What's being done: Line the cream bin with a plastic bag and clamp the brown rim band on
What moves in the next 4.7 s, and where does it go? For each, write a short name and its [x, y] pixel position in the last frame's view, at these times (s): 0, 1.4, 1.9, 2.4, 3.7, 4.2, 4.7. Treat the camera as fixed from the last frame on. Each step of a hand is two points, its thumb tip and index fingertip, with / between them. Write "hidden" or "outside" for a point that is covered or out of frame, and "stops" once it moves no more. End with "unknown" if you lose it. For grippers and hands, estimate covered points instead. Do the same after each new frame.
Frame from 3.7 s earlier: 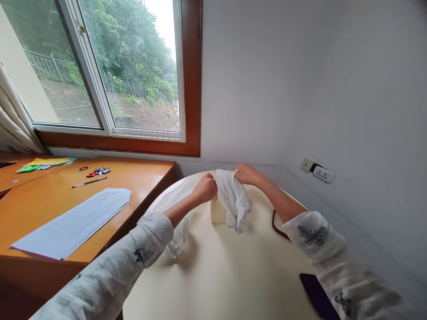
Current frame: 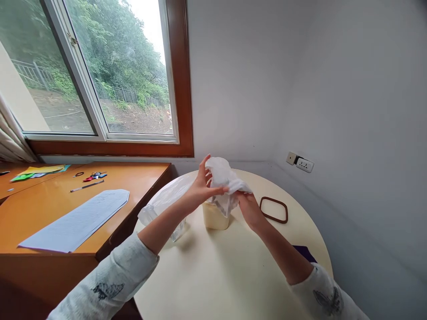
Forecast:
white plastic bag: [223, 185] [217, 201] [219, 206] [227, 210] [219, 207] [220, 215] [223, 221]
left hand: [224, 188]/[214, 158] [174, 190]/[177, 188] unknown
right hand: [233, 187]/[227, 186] [259, 197]/[258, 198] [262, 189]/[260, 189] [250, 190]/[249, 194] [242, 188]/[238, 189] [240, 199]/[237, 202] [247, 201]/[249, 195]

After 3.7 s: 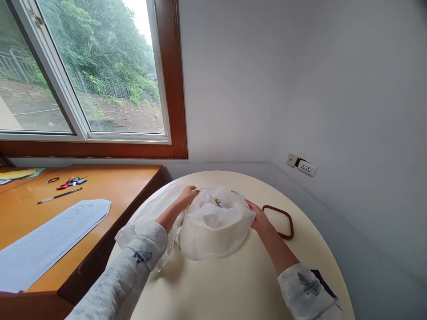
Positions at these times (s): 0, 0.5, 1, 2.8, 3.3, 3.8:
white plastic bag: [216, 222] [217, 232] [220, 240] [221, 247] [222, 252] [221, 247]
small cream bin: [216, 222] [216, 222] [216, 222] [221, 240] [220, 241] [218, 243]
right hand: [242, 200]/[237, 200] [239, 213]/[236, 215] [248, 216]/[250, 207] unknown

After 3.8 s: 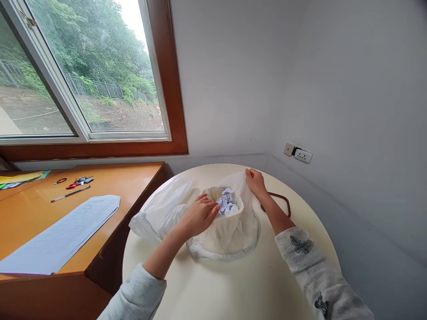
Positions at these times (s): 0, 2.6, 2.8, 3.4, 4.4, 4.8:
white plastic bag: [225, 224] [222, 223] [224, 222] [224, 225] [222, 230] [223, 236]
small cream bin: [222, 220] [222, 217] [223, 217] [222, 219] [220, 224] [221, 229]
left hand: [221, 206]/[213, 220] [219, 183]/[222, 181] [221, 184]/[222, 188] [217, 185]/[213, 195] [208, 183]/[213, 193] [211, 192]/[210, 198]

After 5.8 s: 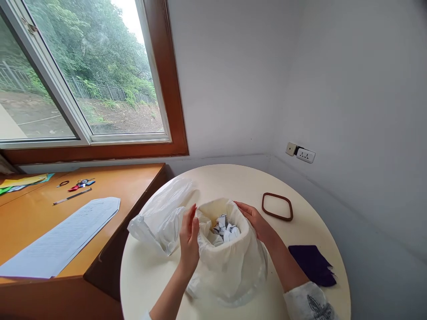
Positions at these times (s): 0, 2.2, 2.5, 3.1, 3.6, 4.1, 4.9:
white plastic bag: [225, 252] [230, 250] [232, 253] [229, 243] stops
small cream bin: [223, 241] [229, 235] [229, 237] [228, 229] stops
brown rim band: [277, 207] [277, 207] [277, 207] [277, 207] [277, 207] [266, 206] [262, 200]
left hand: [196, 217]/[197, 206] [218, 260]/[207, 216] [216, 244]/[193, 201] [229, 241]/[205, 207] [223, 237]/[201, 210] [222, 237]/[203, 210] [210, 233]/[192, 211]
right hand: [238, 209]/[230, 203] [245, 254]/[239, 218] [263, 228]/[266, 193] [231, 245]/[233, 216] [267, 208]/[271, 200] [258, 218]/[259, 215] [258, 214]/[258, 216]

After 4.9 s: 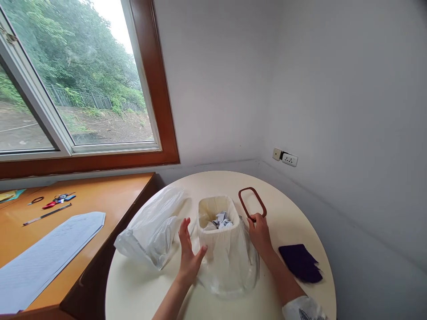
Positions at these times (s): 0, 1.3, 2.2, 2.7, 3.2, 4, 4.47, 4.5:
brown rim band: [252, 204] [244, 194] [217, 196] [214, 203] [215, 206] [217, 210] stops
left hand: [204, 240]/[184, 219] [192, 222]/[189, 222] [206, 207]/[197, 192] [202, 206]/[196, 191] [200, 206]/[195, 192] [201, 209]/[201, 195] stops
right hand: [250, 218]/[249, 221] [244, 222]/[241, 217] [235, 226]/[231, 217] [236, 227]/[231, 208] [235, 232]/[232, 214] [237, 235]/[233, 218] [237, 235]/[232, 221] [237, 235]/[232, 221]

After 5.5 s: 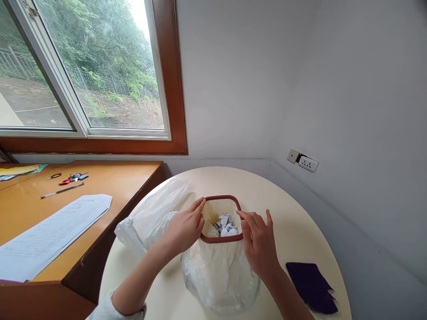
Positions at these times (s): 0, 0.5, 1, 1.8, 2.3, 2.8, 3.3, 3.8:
white plastic bag: [221, 260] [221, 260] [221, 264] [217, 233] [210, 206] [206, 196] stops
small cream bin: [221, 239] [221, 239] [221, 243] [217, 223] [208, 199] [203, 190] stops
brown rim band: [221, 219] [221, 219] [221, 221] [216, 208] [206, 186] [201, 176] stops
left hand: [201, 216]/[206, 201] [202, 215]/[207, 200] [206, 214]/[207, 200] [231, 248]/[234, 234] [218, 215]/[220, 213] [212, 204]/[212, 202] [201, 246]/[204, 228] [192, 264]/[200, 252]
right hand: [244, 223]/[236, 214] [237, 217]/[234, 205] [242, 220]/[239, 203] [262, 238]/[263, 227] [259, 239]/[258, 229] [258, 240]/[256, 229] [284, 270]/[277, 250] [285, 297]/[291, 275]

